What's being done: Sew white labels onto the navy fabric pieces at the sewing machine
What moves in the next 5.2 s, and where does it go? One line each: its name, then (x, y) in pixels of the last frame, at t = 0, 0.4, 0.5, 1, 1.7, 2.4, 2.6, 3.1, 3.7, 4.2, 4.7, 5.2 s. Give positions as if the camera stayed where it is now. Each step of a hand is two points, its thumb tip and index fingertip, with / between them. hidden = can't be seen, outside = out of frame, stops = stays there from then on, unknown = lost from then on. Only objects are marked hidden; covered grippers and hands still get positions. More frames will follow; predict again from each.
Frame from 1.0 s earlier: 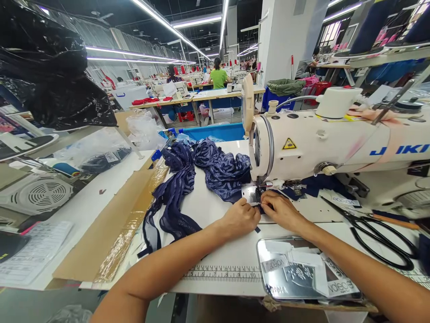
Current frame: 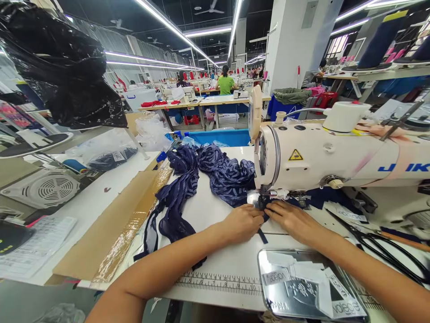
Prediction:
left hand: (260, 225)/(261, 225) (263, 220)/(265, 220) (263, 220)/(265, 219) (265, 216)/(265, 216) (240, 207)/(244, 209) (259, 207)/(255, 210) (260, 208)/(257, 212) (251, 208)/(259, 209) (252, 210)/(259, 212) (253, 214)/(259, 211) (248, 209)/(258, 204) (255, 205)/(252, 197)
right hand: (280, 217)/(264, 213) (283, 212)/(265, 206) (283, 212)/(265, 206) (281, 209)/(264, 202) (274, 212)/(267, 205) (274, 211)/(262, 209) (275, 213)/(264, 211) (277, 214)/(265, 213) (275, 214)/(265, 211) (275, 214)/(265, 210) (272, 212)/(264, 203) (272, 212)/(272, 203)

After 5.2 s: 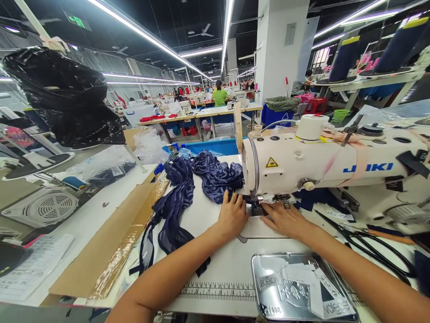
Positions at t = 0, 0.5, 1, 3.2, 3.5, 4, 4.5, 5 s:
navy satin bra: (173, 210) (173, 210) (173, 210) (189, 228) (190, 224) (194, 210) (206, 199) (207, 208)
left hand: (248, 212)/(245, 203) (247, 207)/(250, 203) (247, 207)/(251, 202) (197, 250)/(210, 243) (189, 249)/(211, 241) (218, 231)/(224, 238) (255, 213)/(244, 219) (263, 225)/(255, 229)
right hand: (264, 217)/(264, 208) (278, 218)/(274, 224) (274, 220)/(270, 228) (235, 264)/(222, 239) (225, 244)/(213, 234) (276, 212)/(270, 209) (303, 255)/(304, 261) (285, 284)/(282, 289)

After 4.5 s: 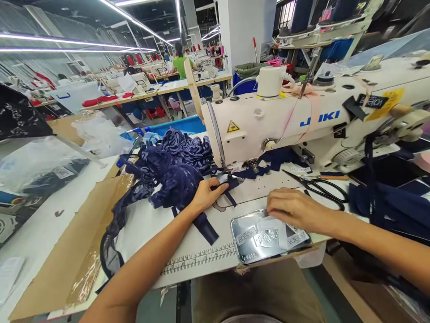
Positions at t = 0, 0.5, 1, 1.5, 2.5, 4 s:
navy satin bra: (176, 184) (180, 192) (176, 194) (176, 193) (172, 192) (184, 186)
white label: hidden hidden hidden (250, 228) (226, 197) (221, 183)
left hand: (227, 186)/(218, 194) (235, 196)/(229, 201) (232, 198)/(226, 202) (234, 201)/(227, 204) (231, 199)/(225, 202) (231, 198)/(227, 201)
right hand: (269, 211)/(271, 216) (257, 238)/(255, 243) (259, 243)/(256, 246) (250, 224)/(252, 230) (228, 194)/(237, 199) (255, 175)/(255, 177)

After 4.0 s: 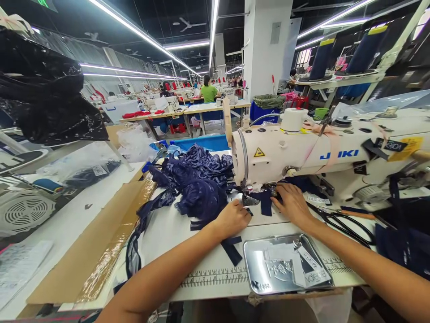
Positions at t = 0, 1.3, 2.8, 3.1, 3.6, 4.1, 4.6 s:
small navy fastener tab: (265, 204) (240, 204) (241, 196) (239, 195) (238, 195) (241, 197) (243, 193)
left hand: (246, 216)/(242, 219) (245, 215)/(243, 218) (250, 216)/(250, 215) (250, 215)/(250, 213) (250, 210)/(249, 210) (233, 210)/(238, 208) (242, 205)/(243, 203)
right hand: (273, 197)/(272, 199) (250, 205)/(250, 213) (265, 207)/(248, 203) (266, 206)/(248, 201) (265, 203)/(248, 199) (257, 205)/(250, 201) (254, 209)/(246, 206)

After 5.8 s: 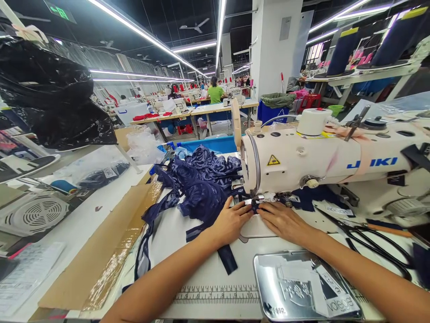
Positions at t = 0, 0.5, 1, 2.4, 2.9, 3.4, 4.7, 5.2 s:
navy satin bra: (203, 199) (202, 196) (207, 193) (209, 190) (208, 192) (186, 183) stops
navy satin bra: hidden hidden hidden hidden hidden (207, 198) (210, 208) (213, 210)
white label: hidden hidden hidden hidden hidden hidden (297, 273) (295, 245)
left hand: (244, 221)/(253, 215) (242, 213)/(252, 209) (247, 208)/(247, 202) (250, 204)/(249, 199) (240, 221)/(244, 215) (246, 229)/(236, 228) (249, 239)/(248, 242) (271, 227)/(262, 229)
right hand: (264, 218)/(256, 214) (264, 215)/(258, 207) (274, 221)/(271, 219) (271, 218)/(265, 224) (284, 208)/(273, 209) (285, 222)/(285, 223) (303, 264)/(313, 274) (302, 237)/(295, 236)

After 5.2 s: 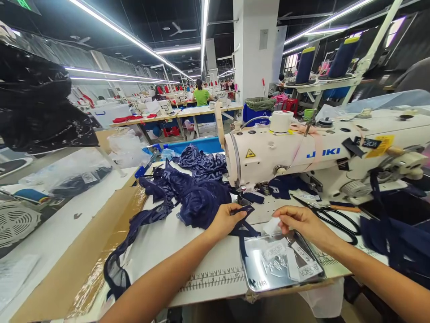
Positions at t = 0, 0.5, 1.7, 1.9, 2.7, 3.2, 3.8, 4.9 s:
white label: (272, 226) (250, 226) (243, 219) (241, 214) (234, 198) (234, 199) hidden hidden
small navy fastener tab: (253, 198) (253, 198) (253, 198) (253, 198) (253, 198) (255, 203) (242, 208) (239, 205)
left hand: (252, 213)/(246, 217) (253, 215)/(245, 219) (247, 220)/(243, 224) (232, 209)/(232, 214) (243, 215)/(240, 219) (241, 218)/(238, 221) (240, 216)/(240, 216) (240, 224)/(241, 224)
right hand: (277, 218)/(273, 219) (258, 218)/(255, 222) (249, 214)/(251, 218) (273, 193)/(271, 193) (266, 202)/(263, 201) (260, 208)/(262, 215) (247, 207)/(251, 214) (256, 212)/(244, 212)

